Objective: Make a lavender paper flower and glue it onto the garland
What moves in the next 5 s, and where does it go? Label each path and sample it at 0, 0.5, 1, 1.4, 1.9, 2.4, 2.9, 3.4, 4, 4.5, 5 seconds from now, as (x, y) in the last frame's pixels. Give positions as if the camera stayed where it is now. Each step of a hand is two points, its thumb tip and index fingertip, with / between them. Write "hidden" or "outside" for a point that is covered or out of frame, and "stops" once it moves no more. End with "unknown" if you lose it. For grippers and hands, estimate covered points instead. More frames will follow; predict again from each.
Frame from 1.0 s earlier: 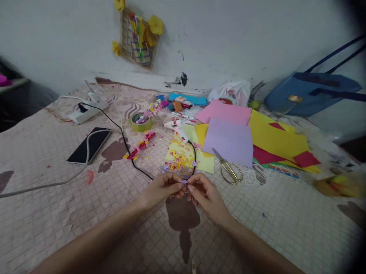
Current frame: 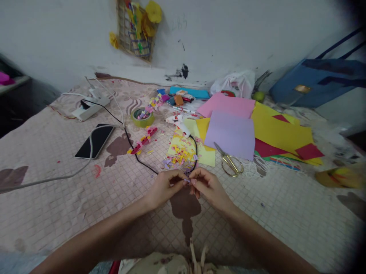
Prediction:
left hand: (188, 183)/(189, 185) (187, 181)/(186, 182) (188, 181)/(187, 184) (188, 181)/(186, 183) (186, 180)/(187, 183) (186, 180)/(187, 182) (188, 180)/(185, 180) stops

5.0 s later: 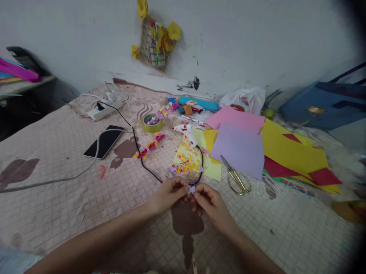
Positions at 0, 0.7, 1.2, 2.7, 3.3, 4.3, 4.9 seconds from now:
lavender paper flower: (192, 190) (184, 180) (180, 176) (142, 152) stops
white hot glue gun: (187, 130) (187, 130) (187, 130) (185, 129) (186, 127) (176, 145) (173, 151)
left hand: (193, 189)/(189, 192) (185, 180)/(180, 182) (181, 177)/(178, 179) (142, 152)/(141, 154) (141, 152)/(140, 154) (138, 152)/(137, 154) (140, 152)/(141, 153)
right hand: (193, 193)/(195, 199) (194, 195)/(194, 200) (195, 195)/(195, 201) (192, 144)/(194, 138) (185, 135)/(189, 138) (178, 158)/(174, 156) (174, 164)/(169, 164)

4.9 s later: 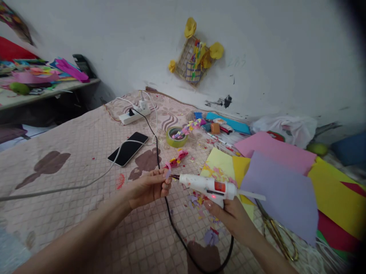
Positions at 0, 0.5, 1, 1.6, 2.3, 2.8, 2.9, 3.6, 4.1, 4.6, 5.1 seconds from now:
lavender paper flower: (168, 174) (168, 174) (168, 173) (156, 169) (162, 170) (167, 162) (166, 161) (163, 165) stops
white hot glue gun: (210, 187) (211, 187) (209, 186) (217, 173) (221, 163) stops
left hand: (169, 176)/(168, 176) (170, 177)/(169, 176) (170, 177)/(170, 176) (158, 169)/(154, 171) (163, 172)/(161, 173) (167, 163)/(165, 164) (167, 162)/(164, 163) (164, 167)/(161, 169) (164, 165)/(161, 167) (162, 166)/(160, 167) (162, 166)/(162, 161)
right hand: (205, 201)/(197, 196) (206, 200)/(197, 198) (206, 201)/(199, 201) (213, 184)/(211, 185) (227, 177)/(230, 170) (216, 196)/(212, 189) (210, 198)/(205, 194) (177, 172)/(167, 173) (175, 170)/(165, 168) stops

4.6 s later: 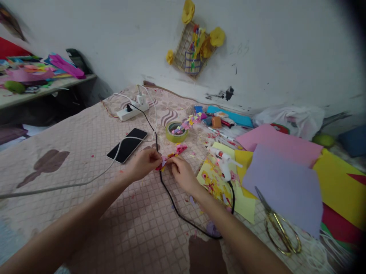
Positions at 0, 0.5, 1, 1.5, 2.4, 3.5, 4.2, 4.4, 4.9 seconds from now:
lavender paper flower: (164, 161) (163, 161) (169, 166) stops
lavender paper flower: hidden hidden hidden (195, 194) (194, 193) (200, 191) (203, 193) stops
left hand: (161, 162)/(160, 163) (162, 162)/(162, 158) (160, 165)/(160, 157) (157, 176)/(159, 171) (189, 194)/(192, 192) (201, 196)/(196, 194) (196, 200)/(202, 201) (196, 201)/(203, 201) (195, 198)/(202, 196)
right hand: (174, 166)/(166, 165) (173, 166)/(166, 165) (194, 170)/(185, 165) (235, 203)/(228, 198) (226, 217)/(218, 212) (212, 201)/(206, 198) (203, 198)/(205, 202) stops

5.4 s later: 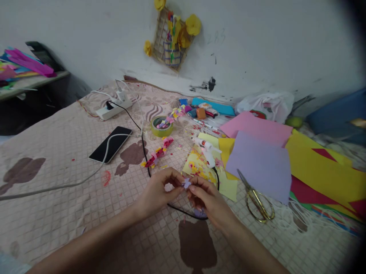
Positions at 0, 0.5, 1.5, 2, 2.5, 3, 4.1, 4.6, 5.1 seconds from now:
lavender paper flower: (186, 183) (186, 186) (184, 183) (184, 181) (177, 178) (172, 168) (173, 168) (170, 172) (143, 162)
white hot glue gun: (206, 146) (206, 146) (206, 146) (206, 146) (205, 147) (213, 166) (210, 179) (213, 155) (207, 141)
left hand: (182, 188)/(184, 184) (184, 189)/(187, 188) (184, 185)/(182, 185) (185, 186)/(183, 188) (175, 176)/(174, 179) (172, 170)/(171, 172) (173, 170)/(172, 173) (169, 173)/(167, 178) (143, 169)/(142, 168)
right hand: (189, 186)/(190, 190) (187, 187)/(189, 192) (187, 185)/(188, 187) (189, 187)/(189, 189) (202, 156)/(206, 156) (210, 179)/(205, 172) (208, 192)/(201, 190) (211, 168)/(212, 172) (212, 153)/(214, 150)

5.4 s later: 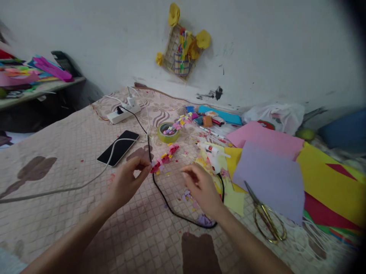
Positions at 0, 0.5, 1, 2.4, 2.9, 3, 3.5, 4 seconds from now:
right hand: (187, 175)/(182, 174) (166, 164)/(161, 164) (161, 164)/(160, 166) (161, 162)/(159, 166) (161, 161)/(160, 167) stops

